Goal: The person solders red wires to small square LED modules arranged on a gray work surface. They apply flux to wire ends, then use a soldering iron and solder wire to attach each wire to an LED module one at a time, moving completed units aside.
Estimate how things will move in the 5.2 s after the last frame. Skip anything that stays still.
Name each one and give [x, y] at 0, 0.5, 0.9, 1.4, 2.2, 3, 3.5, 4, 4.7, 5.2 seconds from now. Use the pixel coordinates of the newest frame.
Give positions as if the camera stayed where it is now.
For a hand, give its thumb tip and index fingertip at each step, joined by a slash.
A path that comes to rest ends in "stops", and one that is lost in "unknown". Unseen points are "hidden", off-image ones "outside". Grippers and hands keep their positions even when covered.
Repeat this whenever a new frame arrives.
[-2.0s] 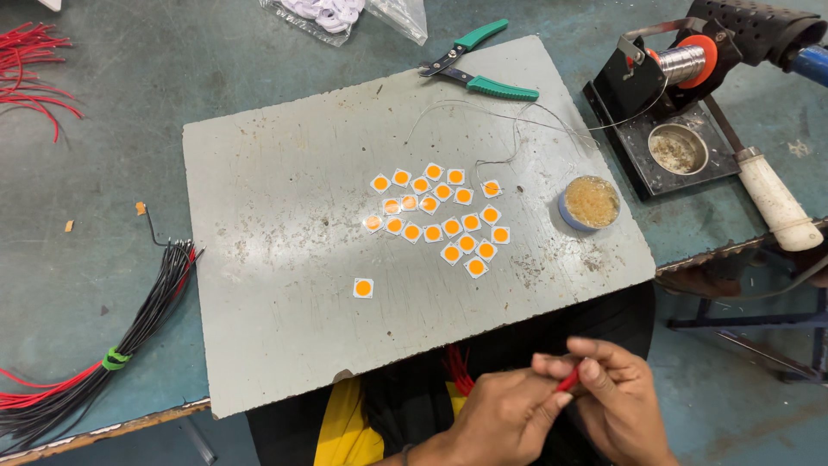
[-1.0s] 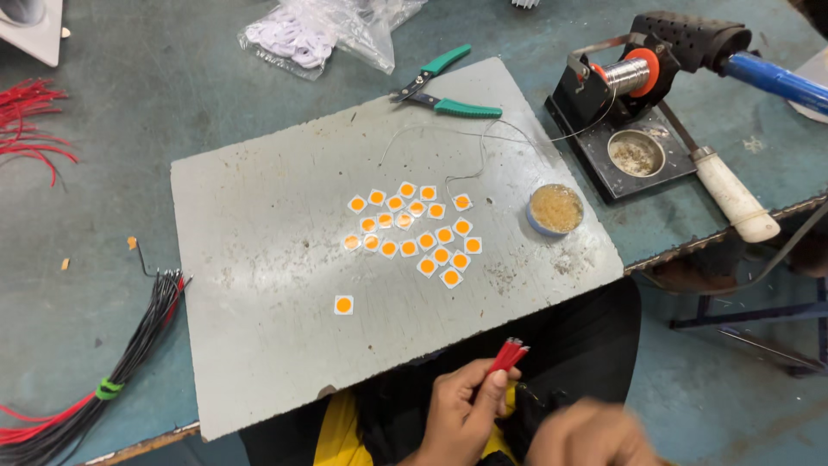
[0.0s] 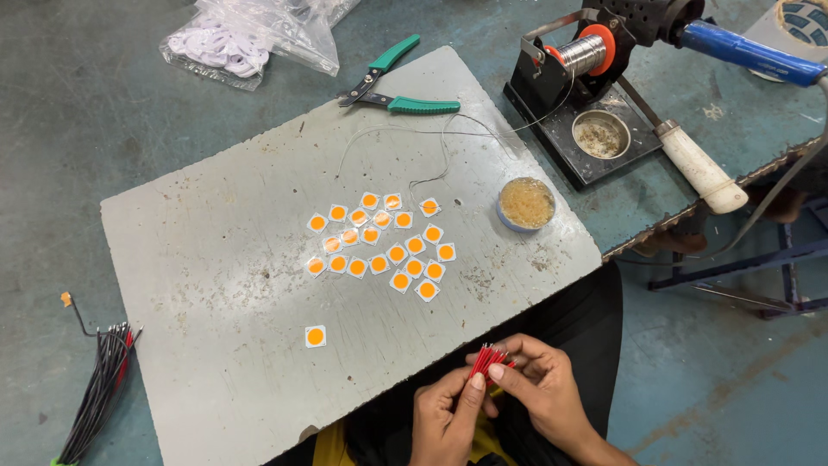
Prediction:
bundle of red wires: [486, 364] [486, 366] [488, 365] [485, 364] [481, 361] [488, 363] [488, 363] [490, 362] [467, 393] [436, 389]
small blue flux tin: [527, 205] [527, 205] [527, 205] [527, 205] [527, 205] [527, 205] [527, 205] [527, 205] [527, 205] [550, 237]
left hand: [479, 377]/[495, 371] [480, 379]/[496, 374] [483, 377]/[496, 375] [482, 376]/[495, 371] [475, 375]/[491, 364] [481, 376]/[500, 375] [483, 379]/[500, 387] [488, 378]/[502, 387] [457, 406]/[468, 400] [422, 400]/[434, 405]
right hand: [497, 367]/[490, 360] [500, 366]/[499, 365] [505, 361]/[501, 362] [505, 357]/[499, 353] [496, 368]/[485, 361] [496, 370]/[494, 330] [492, 373]/[493, 327] [493, 374]/[487, 337] [536, 274]/[597, 193] [517, 274]/[571, 213]

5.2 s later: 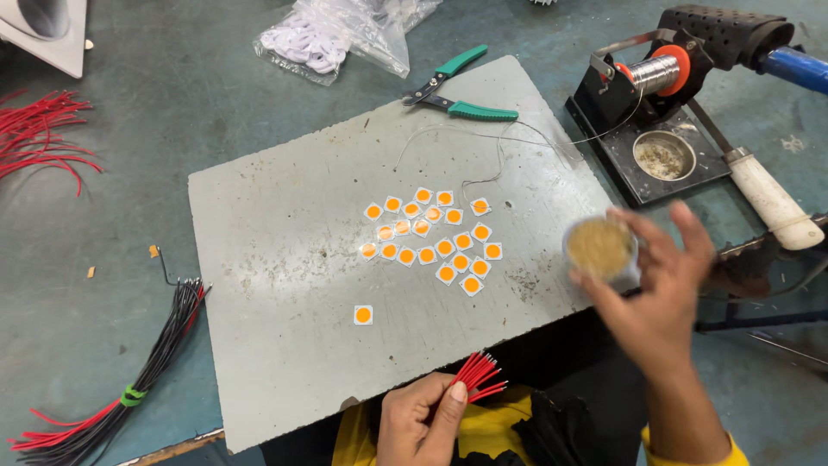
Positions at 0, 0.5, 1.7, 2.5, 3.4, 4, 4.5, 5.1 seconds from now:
bundle of red wires: [472, 378] [498, 410] [503, 406] [507, 403] [491, 393] [488, 392] [496, 398] [473, 394]
small blue flux tin: [600, 250] [536, 368] [548, 361] [532, 371] [533, 366] [538, 360] [547, 356] [547, 369]
left hand: [458, 386]/[468, 394] [481, 411]/[481, 426] [486, 406]/[473, 433] [490, 401]/[476, 429] [486, 397]/[473, 417] [483, 396]/[473, 417] [483, 396]/[468, 421] [480, 394]/[459, 426]
right hand: [564, 278]/[629, 222] [532, 387]/[605, 364] [542, 372]/[622, 365] [525, 382]/[604, 377] [527, 378]/[605, 366] [531, 373]/[610, 363] [539, 371]/[623, 359] [541, 389]/[640, 345]

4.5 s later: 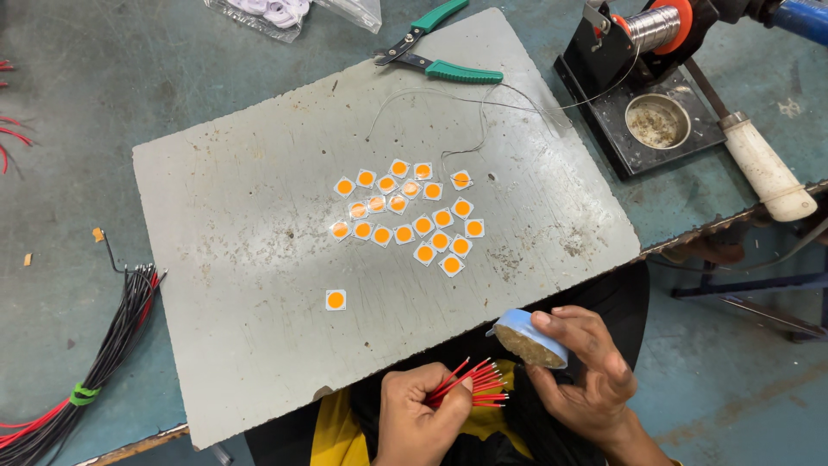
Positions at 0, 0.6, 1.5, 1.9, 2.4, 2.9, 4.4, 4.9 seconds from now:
bundle of red wires: [476, 384] [453, 381] [465, 386] [456, 381] [456, 389] [459, 393] [453, 386] [455, 387]
small blue flux tin: [530, 339] [530, 351] [538, 356] [533, 346] [506, 354] [498, 358] [524, 343] [533, 343]
left hand: [463, 383]/[448, 409] [460, 381]/[437, 414] [454, 379]/[447, 406] [461, 385]/[438, 414] [459, 392]/[442, 409] [468, 401]/[451, 407] [455, 390]/[445, 406] [463, 393]/[456, 397]
right hand: [521, 356]/[611, 350] [523, 374]/[628, 331] [535, 375]/[635, 332] [531, 373]/[630, 327] [502, 378]/[597, 355] [491, 382]/[587, 371] [518, 362]/[625, 345] [528, 372]/[646, 314]

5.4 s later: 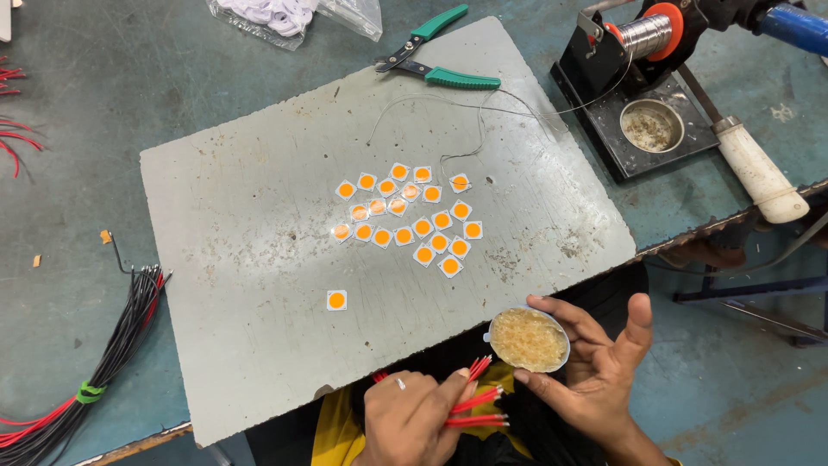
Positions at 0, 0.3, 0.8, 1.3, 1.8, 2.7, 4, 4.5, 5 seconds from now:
bundle of red wires: [463, 405] [465, 411] [469, 410] [437, 375] [438, 376] [443, 375] [457, 397] [435, 379] [448, 370]
small blue flux tin: [528, 339] [522, 344] [525, 342] [519, 354] [517, 357] [512, 370] [512, 364] [522, 354] [528, 349]
left hand: [471, 385]/[460, 371] [468, 378]/[459, 367] [470, 375]/[462, 369] [448, 377]/[444, 382] [452, 382]/[448, 389] [454, 388]/[449, 400] [465, 395]/[448, 403] [448, 383]/[440, 394] [466, 376]/[453, 369]
right hand: [522, 371]/[636, 299] [516, 378]/[625, 293] [520, 377]/[625, 289] [516, 384]/[633, 324] [514, 388]/[627, 338] [505, 400]/[625, 360] [506, 394]/[626, 351] [516, 384]/[646, 344] [522, 377]/[649, 339]

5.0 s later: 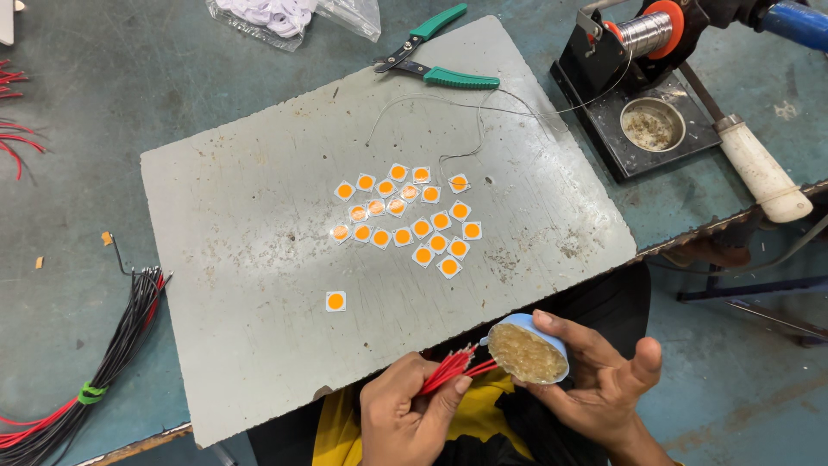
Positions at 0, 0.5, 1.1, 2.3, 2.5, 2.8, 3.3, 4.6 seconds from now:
bundle of red wires: [446, 371] [460, 387] [459, 388] [210, 358] [172, 354] [234, 344] [179, 359] [216, 303]
small blue flux tin: [528, 349] [523, 355] [518, 358] [578, 210] [556, 167] [550, 165] stops
blue-handled soldering iron: [793, 23] [793, 23] [793, 23] [793, 23] [793, 23] [793, 23] hidden [544, 262]
left hand: [464, 378]/[451, 371] [465, 399]/[462, 395] [463, 398]/[451, 403] [109, 392]/[124, 374] [160, 350]/[172, 340] [259, 328]/[256, 322] [285, 353]/[282, 340] [296, 359]/[296, 339]
right hand: [522, 378]/[649, 340] [518, 382]/[642, 350] [512, 383]/[635, 353] [560, 245]/[666, 157] [547, 204]/[618, 100] [779, 108]/[779, 107] [778, 93]/[774, 77] [616, 252]/[577, 251]

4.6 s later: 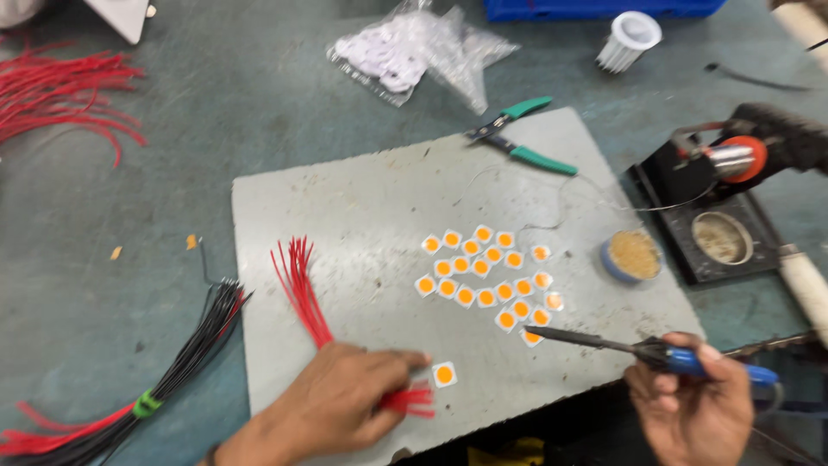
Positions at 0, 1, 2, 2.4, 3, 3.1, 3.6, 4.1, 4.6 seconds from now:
bundle of red wires: [322, 334] [339, 348] [349, 348] [350, 348] [351, 349] [350, 348] [351, 346] [332, 340] [316, 329]
blue-handled soldering iron: [673, 359] [656, 390] [557, 406] [529, 408] [672, 304] [693, 274] [655, 248] outside outside
thin silver solder wire: [563, 193] [563, 193] [563, 193] [563, 193] [563, 193] [563, 193] [563, 193] [597, 204] [599, 230]
left hand: [392, 408]/[397, 386] [403, 412]/[406, 396] [417, 407]/[410, 395] [418, 408]/[408, 396] [412, 410]/[413, 395] [413, 411]/[414, 396] [414, 411]/[413, 397] [425, 399]/[426, 389] [437, 402]/[434, 397]
right hand: [711, 356]/[674, 348] [712, 393]/[678, 391] [594, 427]/[589, 404] [575, 443]/[571, 426] [715, 337]/[702, 330] [738, 295]/[724, 294] [660, 245]/[653, 237] [750, 324]/[736, 312] outside

